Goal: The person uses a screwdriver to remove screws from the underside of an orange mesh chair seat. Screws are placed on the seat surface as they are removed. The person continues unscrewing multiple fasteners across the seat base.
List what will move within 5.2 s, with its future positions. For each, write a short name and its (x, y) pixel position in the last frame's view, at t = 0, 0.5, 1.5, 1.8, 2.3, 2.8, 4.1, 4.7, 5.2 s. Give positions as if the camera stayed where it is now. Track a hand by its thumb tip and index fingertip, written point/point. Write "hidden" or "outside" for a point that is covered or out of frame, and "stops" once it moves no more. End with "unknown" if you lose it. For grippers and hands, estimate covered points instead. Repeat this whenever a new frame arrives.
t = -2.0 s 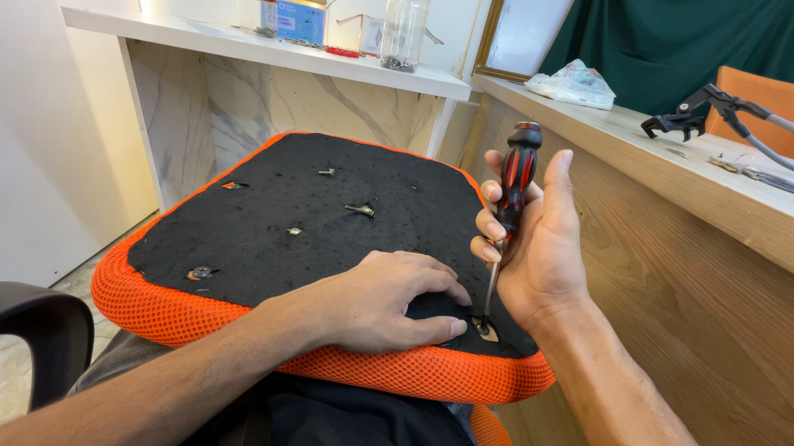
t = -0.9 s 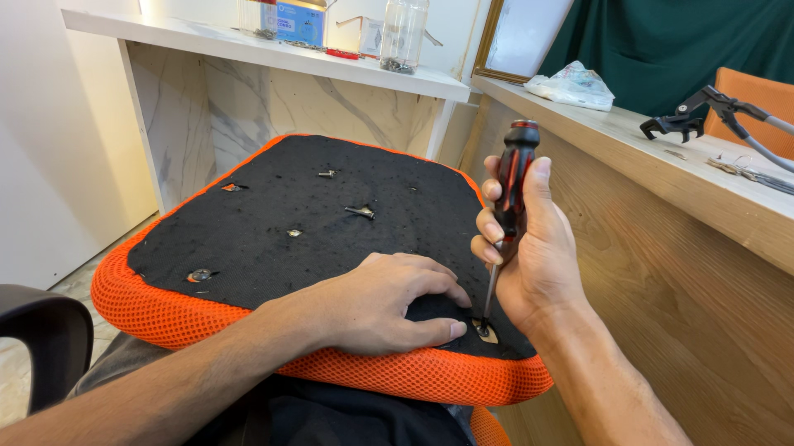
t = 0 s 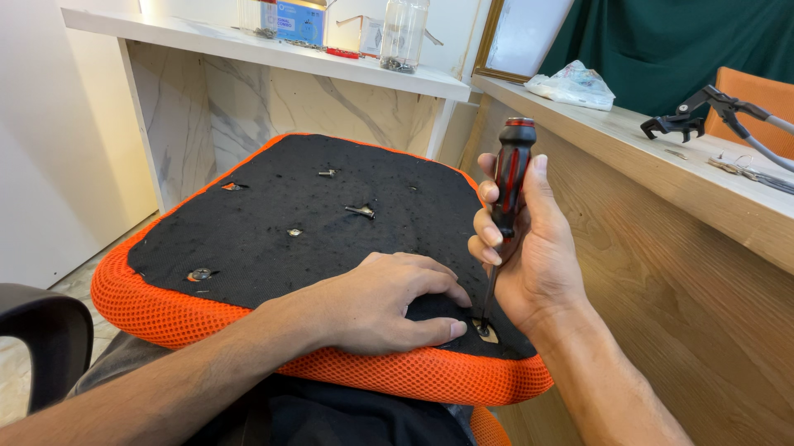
right hand: (549, 156)/(486, 165) (518, 161)/(492, 164) (518, 164)/(491, 180) (533, 158)/(494, 175) (502, 165)/(483, 179) (518, 164)/(492, 176) (523, 160)/(504, 166) (526, 166)/(494, 177) (569, 155)/(494, 161)

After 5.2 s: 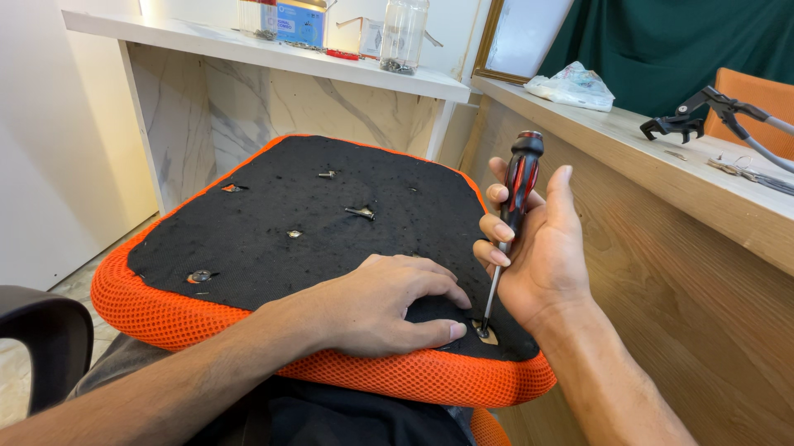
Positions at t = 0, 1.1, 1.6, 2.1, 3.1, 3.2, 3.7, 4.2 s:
red and black screwdriver: (511, 216) (504, 213) (507, 212) (505, 215) (489, 214) (474, 226) (488, 243) (493, 216)
left hand: (455, 336)/(458, 309) (457, 335)/(460, 309) (456, 334)/(458, 308) (456, 336)/(459, 307) (425, 292)/(398, 240) (423, 292)/(397, 253) (408, 288)/(396, 255) (391, 270)/(402, 257)
right hand: (569, 157)/(494, 163) (523, 170)/(495, 181) (529, 159)/(502, 182) (514, 166)/(500, 182) (495, 182)/(477, 200) (484, 194)/(454, 211) (498, 227)/(483, 222) (488, 205)/(477, 207)

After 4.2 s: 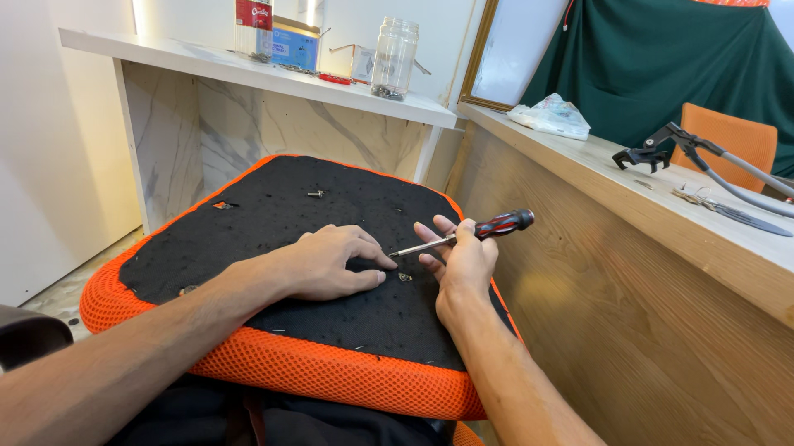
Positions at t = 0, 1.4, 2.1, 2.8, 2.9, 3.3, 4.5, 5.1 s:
red and black screwdriver: (478, 232) (485, 218) (491, 242) (491, 261) (492, 256) (495, 232) (442, 185) (412, 184)
left hand: (380, 283)/(390, 270) (379, 279)/(401, 273) (385, 284)/(399, 269) (383, 296)/(399, 275) (383, 296)/(398, 275) (386, 294)/(400, 271) (385, 286)/(390, 263) (410, 245)/(408, 239)
right hand: (473, 221)/(463, 223) (471, 210)/(479, 203) (498, 227)/(490, 229) (496, 245)/(489, 249) (501, 240)/(488, 247) (491, 214)/(489, 214) (432, 193)/(419, 193) (418, 201)/(409, 195)

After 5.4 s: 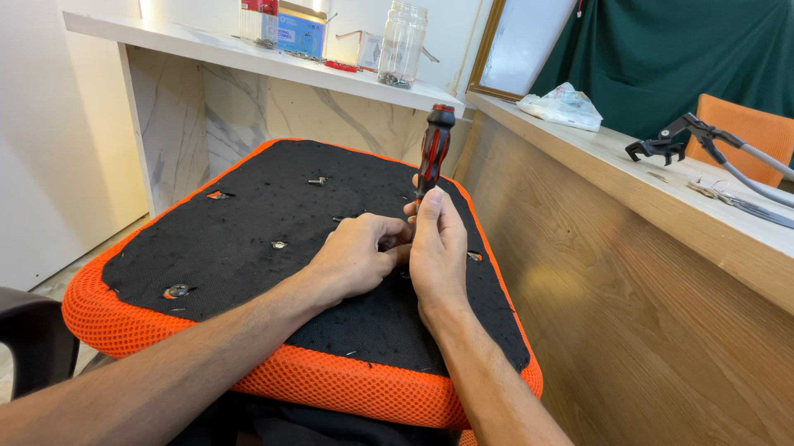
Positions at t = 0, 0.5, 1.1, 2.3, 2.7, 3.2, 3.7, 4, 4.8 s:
red and black screwdriver: (427, 180) (435, 184) (432, 180) (463, 190) (452, 186) (442, 184) (458, 191) (433, 181) (451, 191)
left hand: (415, 251)/(411, 248) (416, 255)/(408, 260) (412, 281)/(407, 254) (412, 295)/(382, 247) stops
right hand: (429, 191)/(409, 189) (442, 196)/(413, 189) (429, 191)/(419, 194) (455, 193)/(436, 187) (439, 192)/(427, 192) (435, 190)/(422, 197) (447, 194)/(430, 190) (427, 189)/(425, 189) (466, 194)/(435, 182)

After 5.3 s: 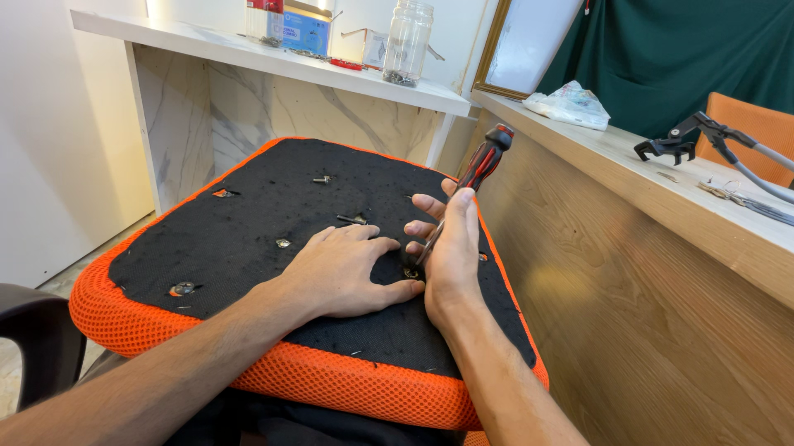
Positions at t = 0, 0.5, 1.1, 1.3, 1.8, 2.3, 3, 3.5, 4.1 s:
right hand: (468, 196)/(445, 187) (474, 194)/(449, 190) (469, 193)/(447, 184) (442, 191)/(442, 190) (452, 190)/(435, 186) (442, 188)/(443, 189) (449, 190)/(437, 186) (435, 190)/(437, 190) (461, 192)/(445, 180)

